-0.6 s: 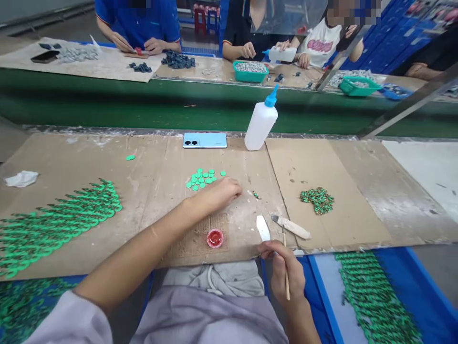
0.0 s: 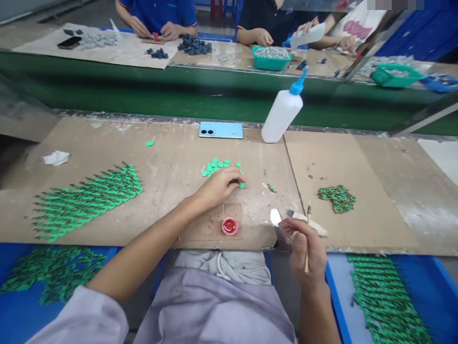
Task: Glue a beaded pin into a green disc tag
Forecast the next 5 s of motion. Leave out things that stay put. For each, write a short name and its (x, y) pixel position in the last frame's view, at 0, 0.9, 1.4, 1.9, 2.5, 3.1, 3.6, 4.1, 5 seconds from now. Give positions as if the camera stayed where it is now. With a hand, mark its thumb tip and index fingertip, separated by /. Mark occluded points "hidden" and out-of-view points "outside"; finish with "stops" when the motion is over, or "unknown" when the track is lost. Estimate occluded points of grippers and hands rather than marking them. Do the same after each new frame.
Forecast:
wooden glue brush: (308, 239) (288, 224) (250, 219) (248, 219) (270, 253) (259, 253) (253, 267) (254, 249) (254, 224)
green disc tag: (242, 185) (196, 226) (207, 232) (207, 236) (216, 247) (219, 249) (217, 251) (219, 249) (215, 247)
left hand: (235, 185)/(244, 188) (200, 227)/(200, 220) (211, 231)/(212, 228) (214, 239)/(211, 234) (222, 252)/(221, 242) (225, 255)/(224, 243) (221, 254)/(225, 248) (225, 257)/(222, 245) (223, 250)/(219, 243)
right hand: (295, 233)/(284, 222) (260, 226)/(249, 226) (233, 220)/(229, 226) (231, 221)/(227, 227) (240, 252)/(231, 252) (233, 251)/(222, 255) (218, 260)/(220, 267) unknown

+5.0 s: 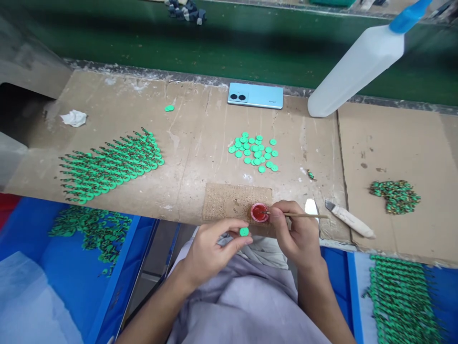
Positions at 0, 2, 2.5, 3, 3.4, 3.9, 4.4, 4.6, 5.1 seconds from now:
wooden glue brush: (297, 215) hidden (445, 231) (417, 216) (415, 218) (445, 240) (324, 260) (317, 253) (308, 249)
green disc tag: (244, 231) (248, 238) (253, 235) (254, 237) (254, 238) (261, 240) (264, 239) (265, 244) (266, 256)
green and brown beaded pin: hidden hidden hidden hidden hidden (408, 211) (286, 243) (281, 248) (274, 249)
left hand: (253, 236)/(249, 228) (259, 243)/(252, 236) (249, 231)/(252, 230) (258, 234)/(256, 229) (250, 236)/(255, 233) (265, 247)/(266, 238) (268, 248)/(270, 235) (273, 251)/(271, 241) (278, 262)/(268, 257)

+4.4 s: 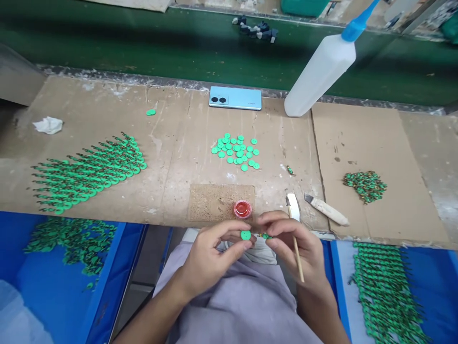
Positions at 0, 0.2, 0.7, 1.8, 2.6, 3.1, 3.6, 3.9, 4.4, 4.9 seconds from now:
wooden glue brush: (296, 248) (290, 243) (282, 240) (280, 244) (269, 237) (271, 238) (271, 238) (271, 237) (271, 238) (274, 238)
green disc tag: (245, 235) (247, 239) (247, 251) (246, 262) (238, 258) (242, 259) (243, 260) (241, 259) (243, 259) (246, 258)
green and brown beaded pin: (263, 236) (258, 241) (252, 243) (250, 253) (243, 245) (246, 247) (246, 247) (245, 246) (246, 246) (249, 245)
left hand: (250, 243)/(251, 231) (254, 246)/(253, 236) (258, 255)/(250, 252) (252, 265)/(241, 268) (247, 260)/(216, 264) (254, 271)/(228, 261) (249, 262)/(226, 261) (241, 251)/(220, 267) (246, 254)/(219, 270) (256, 265)/(232, 264)
right hand: (269, 238)/(270, 235) (262, 241)/(261, 239) (255, 244)/(252, 241) (252, 250)/(248, 248) (244, 248)/(242, 239) (246, 250)/(245, 239) (247, 251)/(246, 241) (246, 249)/(245, 239) (246, 249)/(245, 240) (251, 248)/(247, 238)

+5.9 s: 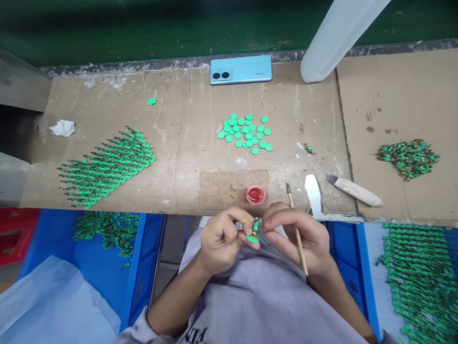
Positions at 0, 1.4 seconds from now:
left hand: (260, 238)/(227, 248) (257, 230)/(239, 243)
right hand: (265, 235)/(263, 231) (262, 233)/(257, 239)

